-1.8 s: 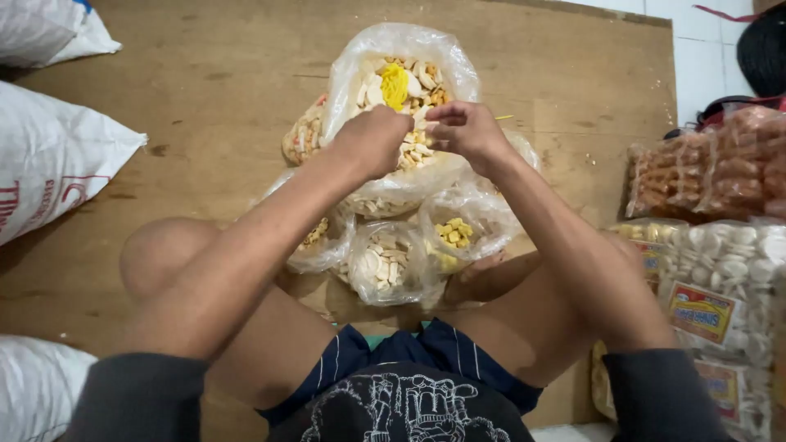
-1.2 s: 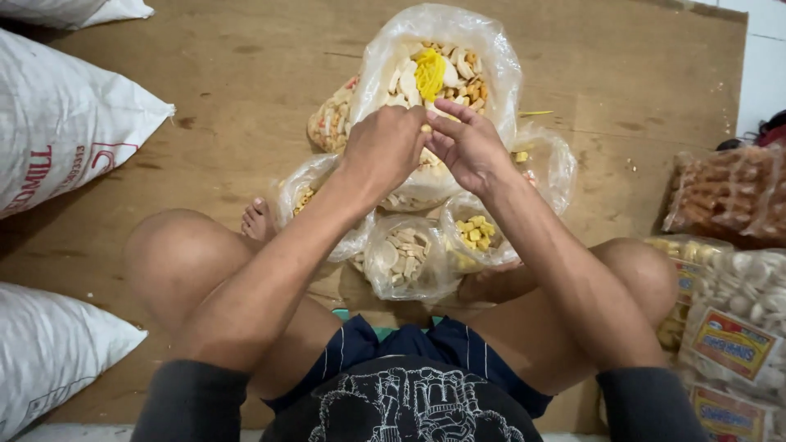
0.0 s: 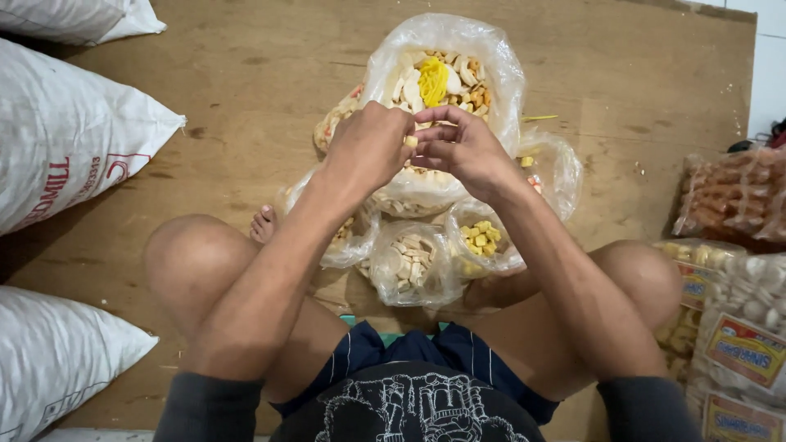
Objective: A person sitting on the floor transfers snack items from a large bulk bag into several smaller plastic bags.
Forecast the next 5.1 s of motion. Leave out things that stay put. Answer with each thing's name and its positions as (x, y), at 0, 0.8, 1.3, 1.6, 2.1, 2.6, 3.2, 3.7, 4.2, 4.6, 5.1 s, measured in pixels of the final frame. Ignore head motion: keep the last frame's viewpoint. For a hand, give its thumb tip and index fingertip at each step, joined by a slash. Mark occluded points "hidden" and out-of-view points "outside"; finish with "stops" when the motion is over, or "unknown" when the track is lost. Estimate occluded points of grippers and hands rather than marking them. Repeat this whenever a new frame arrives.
left hand: (410, 151)/(407, 148) (351, 203)/(357, 189) (377, 177)/(385, 173) (376, 174)/(384, 172) (382, 161)/(384, 163) (406, 151)/(395, 147) (346, 205)/(345, 188) (390, 182)/(393, 176) (390, 176)/(395, 170) (394, 171)/(396, 168) (462, 228)/(471, 210)
right hand: (420, 151)/(419, 118) (442, 164)/(435, 165) (436, 169)/(436, 171) (429, 151)/(402, 128) (409, 141)/(408, 136) (413, 139)/(410, 135) (464, 115)/(463, 105) (464, 157)/(466, 151) (466, 147)/(468, 145) (473, 138)/(477, 131) (495, 208)/(489, 208)

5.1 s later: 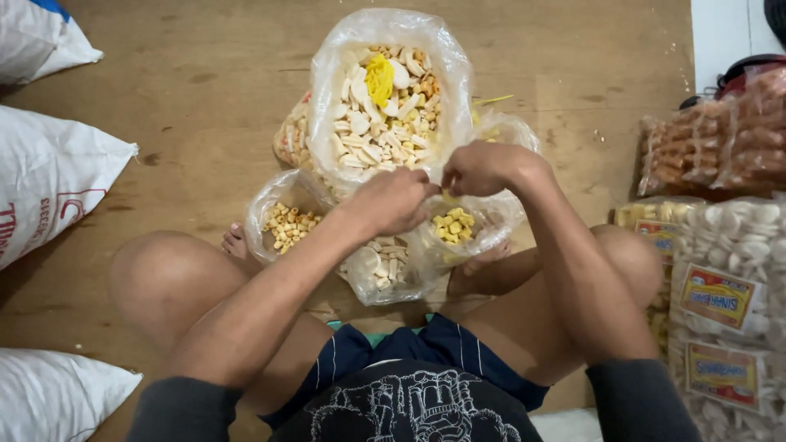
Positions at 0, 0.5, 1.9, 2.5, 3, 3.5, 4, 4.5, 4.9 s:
left hand: (424, 217)/(431, 198) (380, 171)/(388, 158) (369, 185)/(375, 175) (366, 183)/(370, 175) (369, 184)/(374, 171) (412, 198)/(425, 177) (380, 177)/(384, 162) (370, 176)/(379, 159) (366, 173)/(374, 159)
right hand: (452, 192)/(448, 193) (452, 151)/(446, 142) (411, 149)/(411, 149) (414, 157)/(416, 152) (412, 140)/(413, 134) (443, 188)/(452, 187) (440, 150)/(435, 147) (412, 152)/(408, 146) (413, 146)/(414, 150)

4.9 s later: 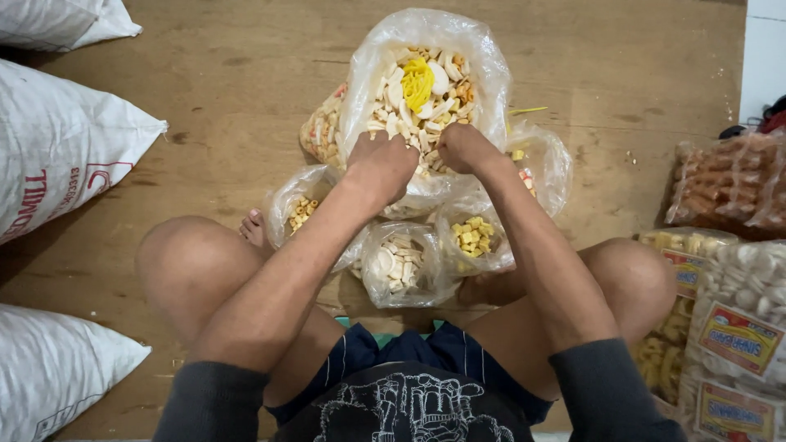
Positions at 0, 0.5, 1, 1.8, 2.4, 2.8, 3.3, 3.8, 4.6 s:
left hand: (394, 177)/(404, 163) (390, 167)/(399, 153) (391, 177)/(399, 169) (402, 171)/(412, 164) (396, 171)/(405, 164) (395, 173)/(404, 164) (399, 159)/(404, 148) (392, 156)/(389, 160) (368, 172)/(369, 180)
right hand: (442, 152)/(442, 156) (437, 176)/(424, 180) (446, 165)/(433, 163) (433, 162)/(449, 150) (440, 164)/(448, 153) (441, 163)/(445, 157) (430, 132)/(433, 133) (427, 123)/(421, 123) (439, 155)/(451, 151)

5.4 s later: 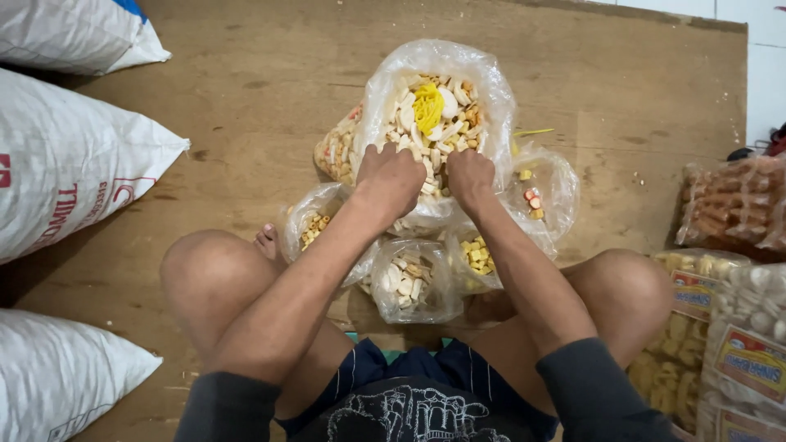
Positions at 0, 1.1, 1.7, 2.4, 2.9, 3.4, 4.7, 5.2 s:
left hand: (405, 190)/(413, 183) (384, 190)/(381, 187) (377, 199)/(378, 203) (371, 200)/(372, 200) (381, 179)/(384, 182) (411, 172)/(402, 171) (386, 187)/(389, 195) (399, 182)/(404, 180)
right hand: (454, 173)/(458, 174) (444, 121)/(447, 123) (456, 159)/(463, 152) (456, 176)/(460, 161) (438, 163)/(440, 143) (413, 164)/(409, 137) (453, 166)/(448, 164) (446, 172)/(452, 171)

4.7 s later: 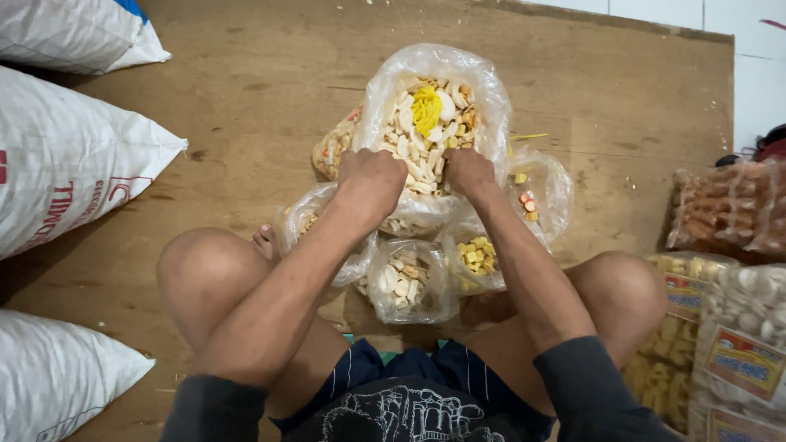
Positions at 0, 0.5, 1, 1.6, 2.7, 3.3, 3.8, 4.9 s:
left hand: (383, 186)/(386, 193) (396, 181)/(400, 180) (413, 171)/(411, 157) (417, 189)/(415, 191) (374, 204)/(381, 196) (391, 193)/(388, 188) (412, 173)/(404, 173) (366, 194)/(369, 195)
right hand: (449, 167)/(443, 166) (442, 173)/(448, 172) (433, 147)/(433, 163) (425, 177)/(419, 182) (441, 173)/(453, 176) (436, 153)/(446, 156) (426, 162)/(421, 171) (457, 173)/(462, 172)

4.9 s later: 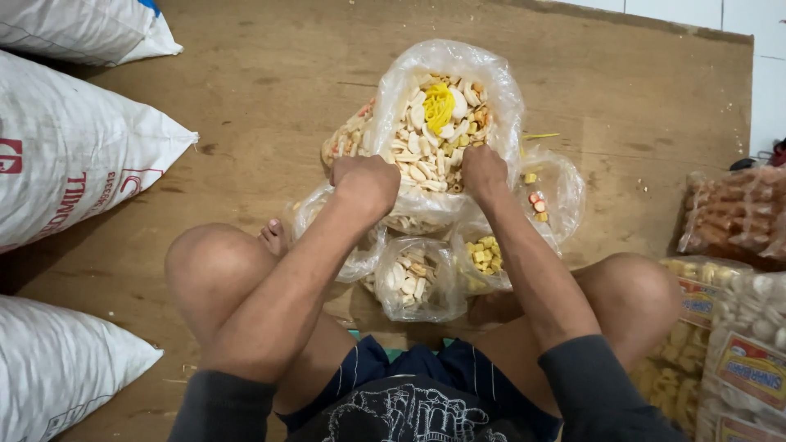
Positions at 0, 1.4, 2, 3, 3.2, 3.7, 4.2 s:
left hand: (374, 193)/(377, 193) (425, 151)/(417, 151) (385, 199)/(383, 197) (381, 199)/(380, 195) (381, 201)/(380, 197) (381, 199)/(381, 196) (398, 190)/(399, 187)
right hand: (465, 172)/(470, 172) (448, 143)/(443, 143) (460, 185)/(469, 177) (458, 182)/(466, 177) (460, 182)/(466, 176) (460, 176)/(464, 167) (465, 174)/(462, 157)

